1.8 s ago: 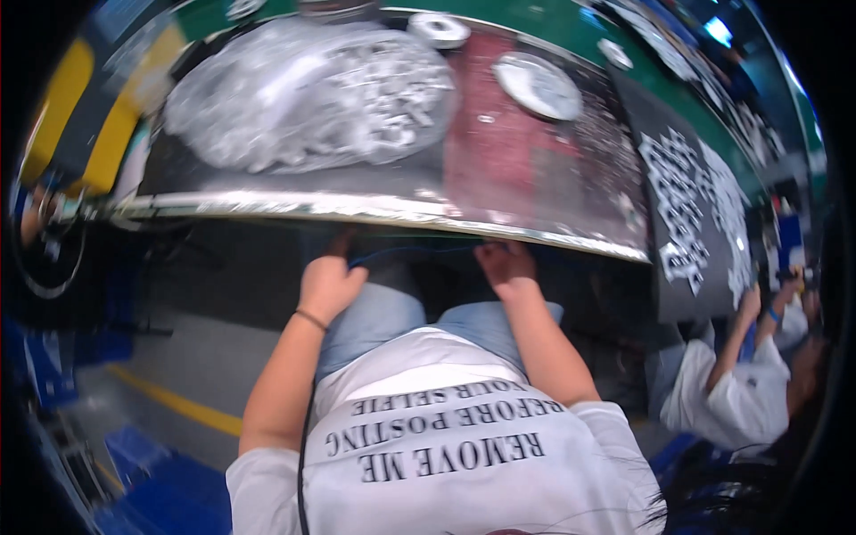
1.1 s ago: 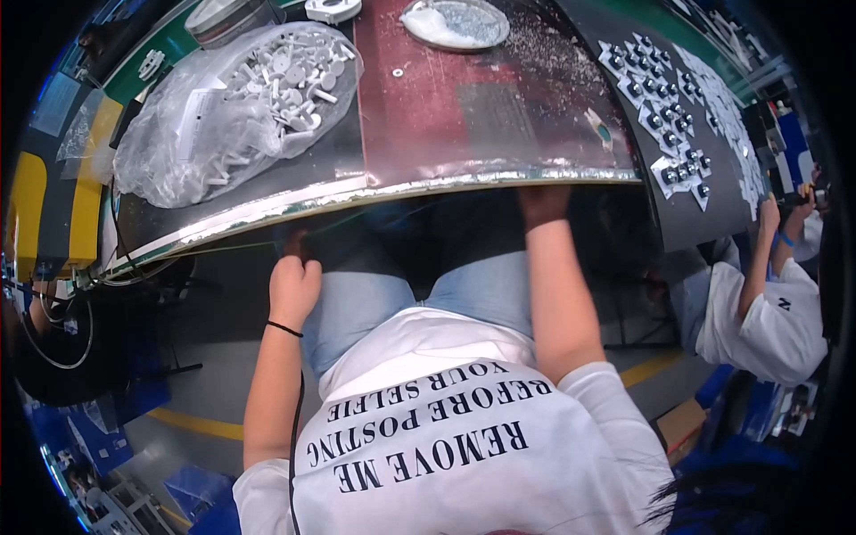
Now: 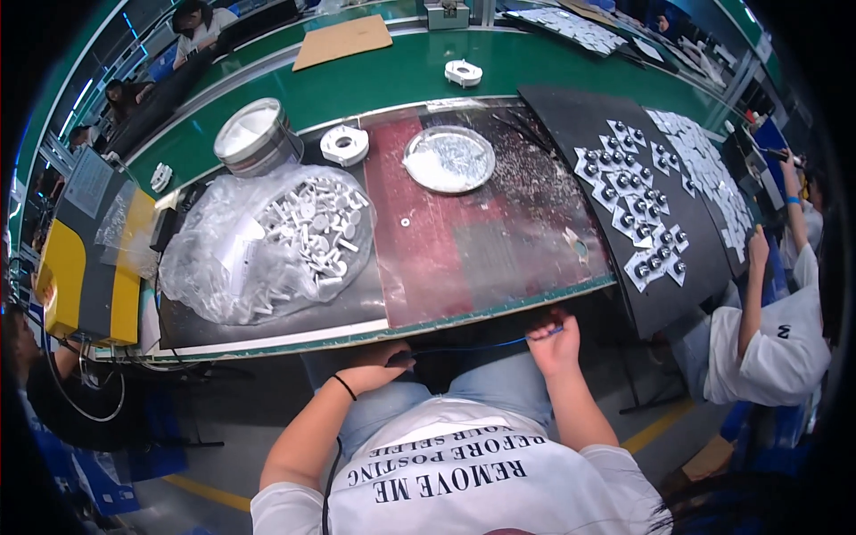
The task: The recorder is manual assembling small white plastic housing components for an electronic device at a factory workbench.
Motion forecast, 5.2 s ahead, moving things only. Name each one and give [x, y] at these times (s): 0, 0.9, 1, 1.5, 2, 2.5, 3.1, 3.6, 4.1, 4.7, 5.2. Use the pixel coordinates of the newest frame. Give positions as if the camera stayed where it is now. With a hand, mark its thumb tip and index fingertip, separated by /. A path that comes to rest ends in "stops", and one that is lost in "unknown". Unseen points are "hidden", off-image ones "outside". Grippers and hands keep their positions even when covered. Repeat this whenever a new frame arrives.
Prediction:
white round plastic housing: [463, 74] [463, 74] [423, 78] [396, 110] [399, 119] stops
left hand: [411, 364]/[407, 353] [400, 356]/[410, 357] [392, 348]/[403, 348] [382, 315]/[394, 308] [411, 340]/[427, 330] [441, 361]/[453, 359] [440, 353]/[446, 330] [445, 354]/[448, 337] [447, 350]/[447, 338] [445, 358]/[450, 341] [459, 376]/[461, 359]
right hand: [561, 305]/[554, 311] [437, 95]/[442, 78] [422, 89]/[430, 68] [395, 122]/[406, 110] [501, 402]/[479, 408] [461, 371]/[448, 354] [456, 366]/[465, 359] [456, 361]/[468, 344] [446, 367]/[457, 353] [450, 376]/[445, 362] [465, 356]/[452, 353]

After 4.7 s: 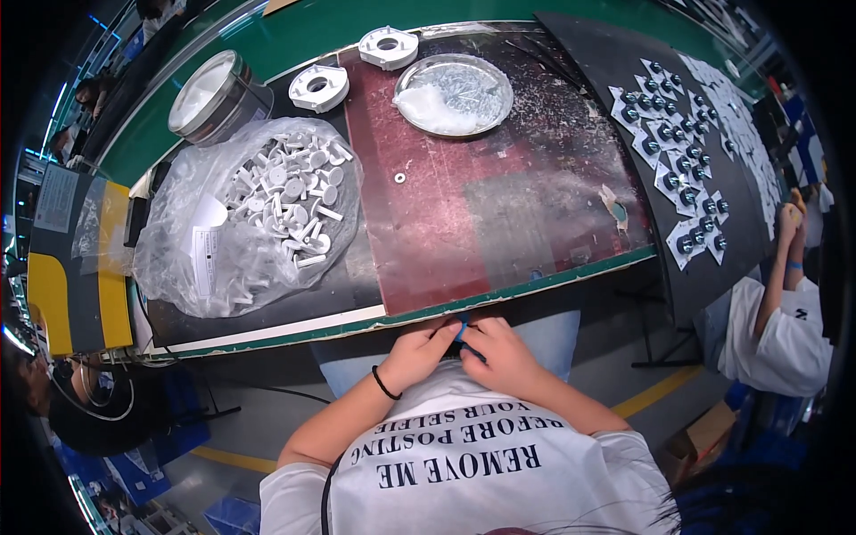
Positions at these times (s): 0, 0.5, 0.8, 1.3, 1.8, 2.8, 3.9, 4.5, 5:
left hand: [457, 329]/[462, 308] [473, 354]/[475, 333] [474, 359]/[482, 342] [490, 369]/[492, 360] [483, 336]/[482, 321] [493, 332]/[495, 329] [421, 367]/[448, 336] [501, 352]/[526, 281] [530, 323]/[526, 256]
right hand: [463, 351]/[457, 334] [479, 327]/[465, 322] [477, 322]/[475, 341] [457, 308]/[446, 312] [473, 259]/[464, 260] [506, 255]/[487, 241] [449, 228]/[442, 209] [531, 228]/[482, 258] [477, 167]/[470, 146]

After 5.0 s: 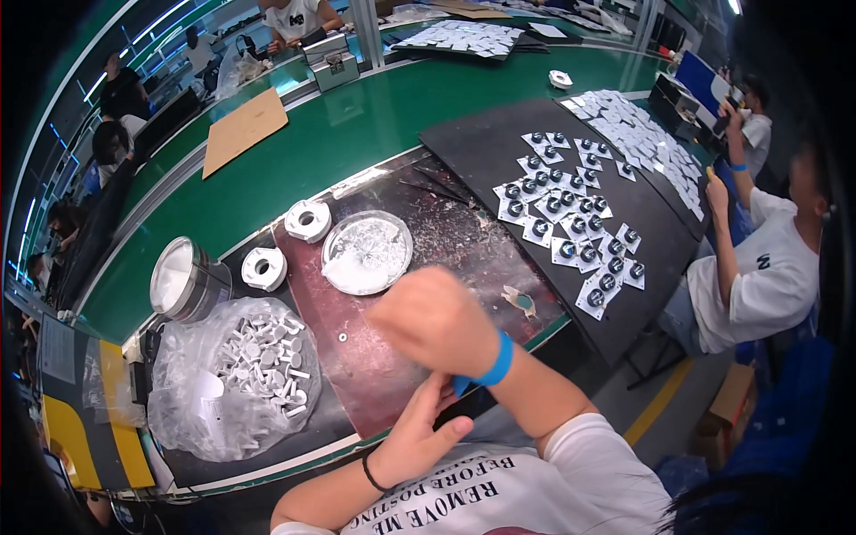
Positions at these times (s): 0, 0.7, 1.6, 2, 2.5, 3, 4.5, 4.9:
white round plastic housing: [308, 221] [308, 221] [308, 221] [308, 224] [291, 211] [345, 278] [348, 318] [345, 325]
square metal plate with black lens: [514, 210] [514, 210] [357, 308] [254, 316] [257, 314] [267, 322] [303, 342] [307, 344]
left hand: [466, 419]/[455, 368] [381, 406]/[393, 391] [329, 362]/[352, 323] [245, 322]/[262, 293] [247, 320]/[259, 290] [265, 332]/[261, 292] [328, 366]/[284, 319] [335, 367]/[296, 319]
right hand: [391, 325]/[379, 316] [507, 227]/[529, 189] [380, 320]/[368, 277] [298, 261]/[297, 225] [281, 242]/[293, 228] [344, 278]/[323, 264] [346, 338]/[331, 305] [337, 371]/[322, 312]

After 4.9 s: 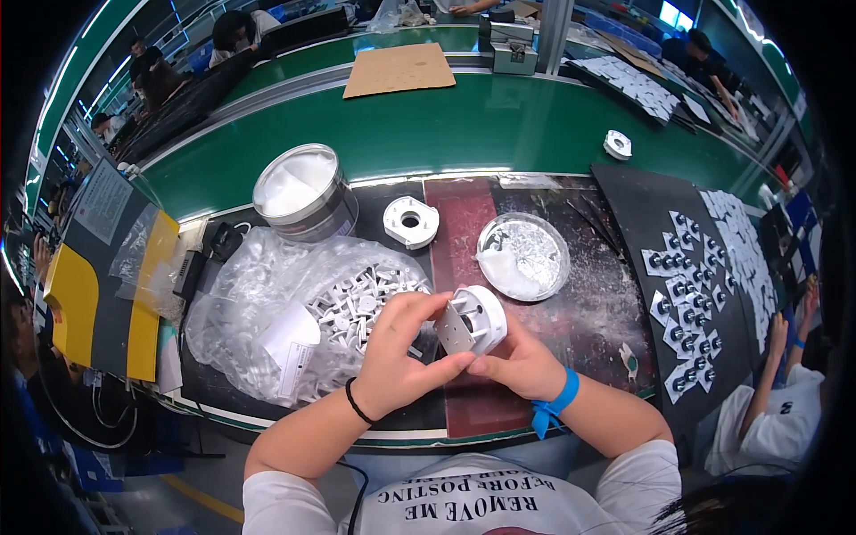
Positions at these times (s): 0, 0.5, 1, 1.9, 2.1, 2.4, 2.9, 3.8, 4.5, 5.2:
white round plastic housing: [480, 318] [478, 323] [481, 320] [469, 317] [471, 315] [475, 318] [471, 323] [416, 292] [432, 304] [448, 315]
white round plastic housing: [617, 144] [617, 144] [617, 144] [617, 144] [617, 144] [617, 144] [617, 144] [617, 144] [442, 151] [468, 207]
square metal plate with black lens: [453, 329] [453, 332] [455, 329] [451, 334] [458, 337] [477, 347] [474, 350] [421, 304] [439, 314] [456, 324]
left hand: [468, 361]/[448, 296] [465, 365]/[447, 296] [469, 363]/[451, 296] [472, 359]/[447, 301] [479, 363]/[453, 301] [469, 369]/[449, 292] [466, 359]/[450, 297] [412, 300]/[407, 260] unknown
right hand: [469, 366]/[466, 297] [467, 369]/[465, 303] [466, 372]/[470, 298] [475, 353]/[465, 301] [481, 341]/[473, 293] [498, 340]/[486, 286] [496, 340]/[485, 293] [509, 188]/[507, 174] [450, 164]/[467, 161] [481, 354]/[486, 286]

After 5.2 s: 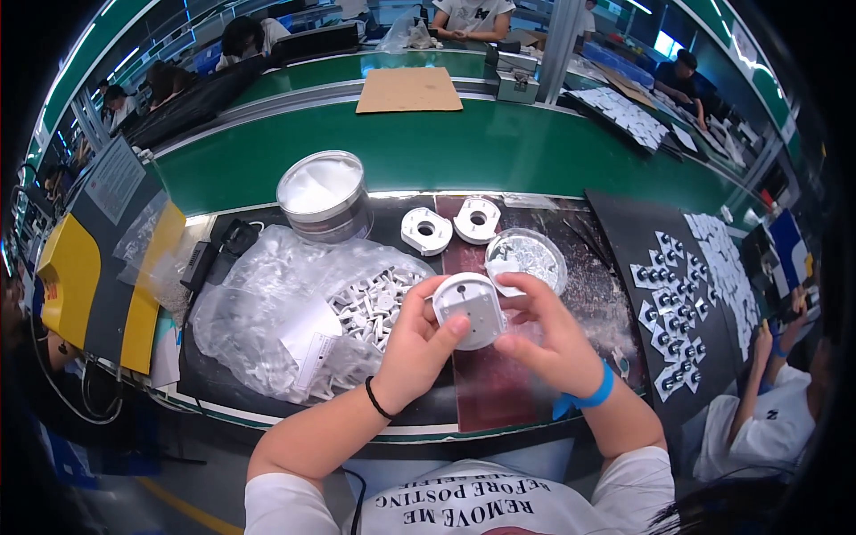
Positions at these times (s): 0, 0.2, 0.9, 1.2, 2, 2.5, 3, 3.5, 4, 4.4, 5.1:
white round plastic housing: [468, 309] [478, 313] [475, 335] [475, 319] [455, 326] [457, 327] [459, 326] [462, 327] [458, 323] stops
square metal plate with black lens: [472, 320] [484, 335] [503, 335] [489, 336] [453, 335] [453, 337] [457, 337] [461, 339] [459, 330] stops
square metal plate with black lens: [649, 316] [649, 316] [649, 316] [649, 316] [649, 316] [649, 316] [649, 316] [649, 316] [573, 287] [529, 282] [649, 312]
left hand: [461, 321]/[447, 279] [471, 347]/[453, 282] [482, 355]/[467, 286] [477, 355]/[451, 280] [460, 335]/[447, 284] [459, 336]/[448, 285] [463, 337]/[453, 284] [466, 341]/[456, 285] [464, 331]/[452, 282] [460, 326]/[447, 279] [461, 334]/[447, 279]
right hand: [499, 342]/[501, 284] [503, 328]/[490, 287] [514, 323]/[472, 320] [496, 339]/[490, 308] [618, 366]/[636, 339] [622, 327]/[642, 306] [625, 312]/[629, 306] [576, 329]/[597, 300] [577, 299]/[571, 266] [533, 288]/[519, 263] [654, 315]/[658, 313]

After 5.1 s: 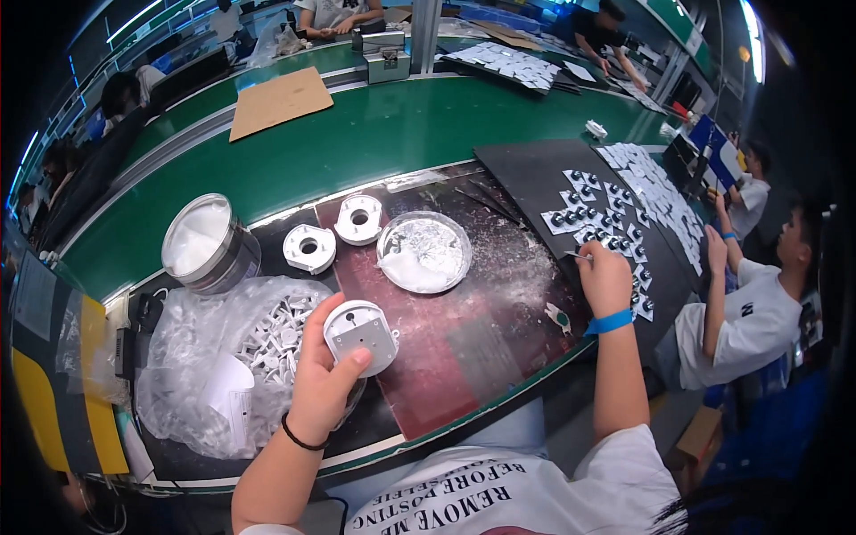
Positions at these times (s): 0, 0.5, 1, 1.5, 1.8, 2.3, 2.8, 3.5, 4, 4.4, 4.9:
white round plastic housing: [360, 337] [279, 309] [272, 305] [288, 306] [290, 310] [308, 319] [319, 323] [319, 323] [326, 325] [369, 344] [392, 356]
square metal plate with black lens: [362, 345] [280, 314] [277, 310] [291, 312] [291, 316] [309, 328] [322, 332] [323, 334] [328, 335] [373, 348] [397, 356]
white flat-headed plastic pin: hidden hidden hidden hidden hidden [444, 260] [433, 268] [429, 272] [432, 266] [434, 271] [397, 302]
left hand: [365, 352]/[338, 296] [274, 318]/[255, 270] [265, 314]/[243, 270] [288, 317]/[263, 272] [287, 320]/[261, 277] [309, 330]/[281, 284] [323, 333]/[292, 288] [326, 336]/[296, 289] [328, 339]/[301, 290] [370, 356]/[348, 306] [396, 362]/[381, 313]
right hand: [583, 259]/[587, 255] [551, 269]/[556, 257] [354, 349]/[338, 332] [351, 356]/[340, 344] [364, 351]/[356, 345] [450, 264]/[454, 257] [443, 274]/[442, 266] [439, 275]/[438, 268] [445, 271]/[440, 265] [433, 283]/[417, 274] [403, 310]/[384, 309]

